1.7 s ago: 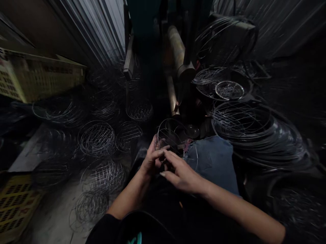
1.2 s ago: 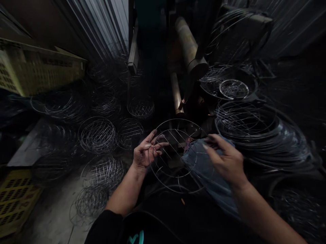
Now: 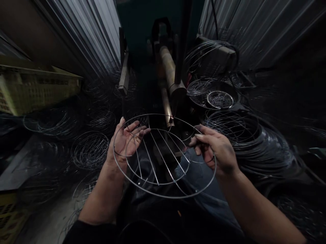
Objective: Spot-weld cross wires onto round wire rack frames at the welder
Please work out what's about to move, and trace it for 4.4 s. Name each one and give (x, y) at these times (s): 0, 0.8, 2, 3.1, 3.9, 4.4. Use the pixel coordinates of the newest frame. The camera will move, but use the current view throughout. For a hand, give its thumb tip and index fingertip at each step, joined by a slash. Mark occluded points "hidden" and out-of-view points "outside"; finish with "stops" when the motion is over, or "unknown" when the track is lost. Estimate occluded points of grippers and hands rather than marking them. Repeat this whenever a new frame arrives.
round wire rack: (162, 156) (169, 143) (163, 139) (156, 133) stops
left hand: (125, 119)/(139, 122) (137, 132)/(142, 125) (132, 127)/(139, 123) (124, 128)/(134, 120) (126, 126)/(134, 118) (122, 124)/(136, 120)
right hand: (196, 135)/(194, 129) (195, 114)/(195, 113) (174, 110)/(176, 110) (174, 112)/(177, 114) (174, 110)/(177, 114) (180, 123)/(182, 119)

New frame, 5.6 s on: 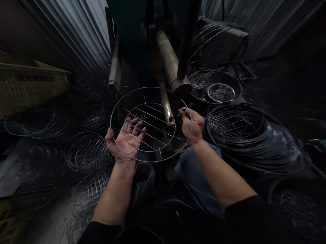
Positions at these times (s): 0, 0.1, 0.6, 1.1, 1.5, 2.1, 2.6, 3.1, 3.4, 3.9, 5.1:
round wire rack: (151, 126) (151, 127) (162, 140) (165, 149) (163, 153) (159, 144) (157, 143) (154, 141) (154, 138) (156, 138) (150, 132)
left hand: (111, 128)/(128, 119) (111, 128)/(128, 120) (131, 148)/(140, 140) (147, 139)/(169, 138) (154, 148)/(167, 136) (154, 141)/(160, 130) (154, 140)/(160, 128) (151, 138)/(158, 126) (150, 135)/(157, 123) (154, 137)/(164, 125) (158, 136)/(157, 118)
right hand: (180, 111)/(177, 114) (180, 111)/(178, 114) (186, 134)/(188, 126) (188, 123)/(190, 123) (188, 129)/(188, 123) (180, 116)/(183, 113) (178, 113)/(181, 114) (177, 110)/(179, 112) (176, 107)/(179, 110) (192, 134)/(193, 125) (178, 109)/(179, 109)

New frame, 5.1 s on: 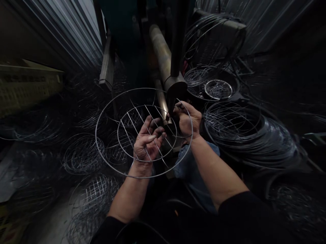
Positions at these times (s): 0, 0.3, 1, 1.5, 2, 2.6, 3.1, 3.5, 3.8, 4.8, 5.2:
round wire rack: (146, 133) (145, 133) (153, 139) (150, 139) (148, 136) (148, 135) (149, 134) (153, 135) (153, 133) (153, 163) (80, 161)
left hand: (154, 137)/(152, 118) (149, 133)/(152, 117) (164, 145)/(164, 124) (163, 141)/(156, 123) (158, 135)/(152, 120) (160, 134)/(152, 119) (157, 138)/(153, 120) (164, 143)/(156, 123) (166, 142)/(156, 122) (137, 171)/(145, 158) (73, 164)/(83, 159)
right hand: (174, 107)/(175, 108) (175, 109)/(176, 107) (189, 128)/(191, 130) (182, 116)/(182, 120) (179, 110)/(179, 115) (178, 113)/(179, 114) (186, 139)/(187, 137) (190, 134)/(191, 134) (189, 133)/(190, 133) (190, 189)/(195, 176) unknown

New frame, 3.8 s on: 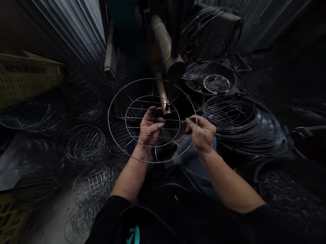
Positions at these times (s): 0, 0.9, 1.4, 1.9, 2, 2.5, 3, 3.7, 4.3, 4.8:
round wire rack: (152, 121) (153, 148) (83, 150) (85, 144) stops
round wire rack: (229, 113) (229, 113) (228, 113) (227, 113) (227, 113) (227, 113) (233, 115) (173, 153) (168, 142) (172, 141)
left hand: (164, 125)/(156, 108) (138, 151)/(145, 142) (77, 150)/(86, 147) (103, 159)/(107, 157) (99, 158)/(104, 157) (107, 156)/(106, 156) (149, 143)/(140, 129) (150, 144)/(152, 133) (133, 139)/(143, 129) (122, 126)/(140, 125)
right hand: (186, 118)/(187, 119) (185, 166)/(189, 157) unknown

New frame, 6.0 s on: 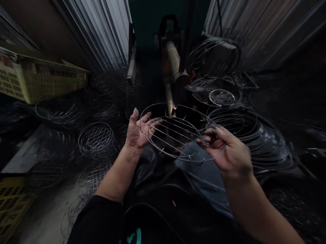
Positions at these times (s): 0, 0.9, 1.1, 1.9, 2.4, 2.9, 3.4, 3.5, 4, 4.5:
round wire rack: (179, 134) (181, 132) (182, 131) (172, 130) (165, 126) (163, 128) (162, 126) stops
left hand: (138, 111)/(153, 114) (149, 114)/(158, 113) (147, 112)/(158, 112) (147, 125)/(150, 117) (139, 117)/(146, 111) (138, 114)/(147, 110) (136, 112)/(146, 108) stops
right hand: (216, 129)/(215, 128) (212, 136)/(218, 128) (213, 135)/(218, 129) (196, 112)/(198, 111) (177, 105)/(179, 102) (177, 104)/(182, 106) (178, 103)/(182, 105) (178, 102)/(182, 104) (178, 101)/(182, 104) (180, 104)/(183, 104)

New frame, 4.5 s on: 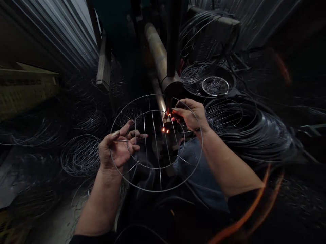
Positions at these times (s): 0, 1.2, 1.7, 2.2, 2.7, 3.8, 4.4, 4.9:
round wire rack: (156, 141) (148, 134) (151, 135) (163, 144) (157, 143) (157, 139) stops
left hand: (120, 133)/(134, 122) (115, 143)/(121, 128) (122, 136)/(138, 130) (160, 147)/(167, 128) (163, 144)/(155, 127) (163, 138)/(151, 124) (160, 141)/(154, 125) (136, 128)/(158, 125)
right hand: (174, 110)/(178, 109) (172, 107)/(175, 109) (184, 135)/(186, 129) (191, 122)/(195, 121) (175, 111)/(177, 110) (167, 104)/(168, 104) (184, 119)/(187, 110) (196, 155)/(200, 144)

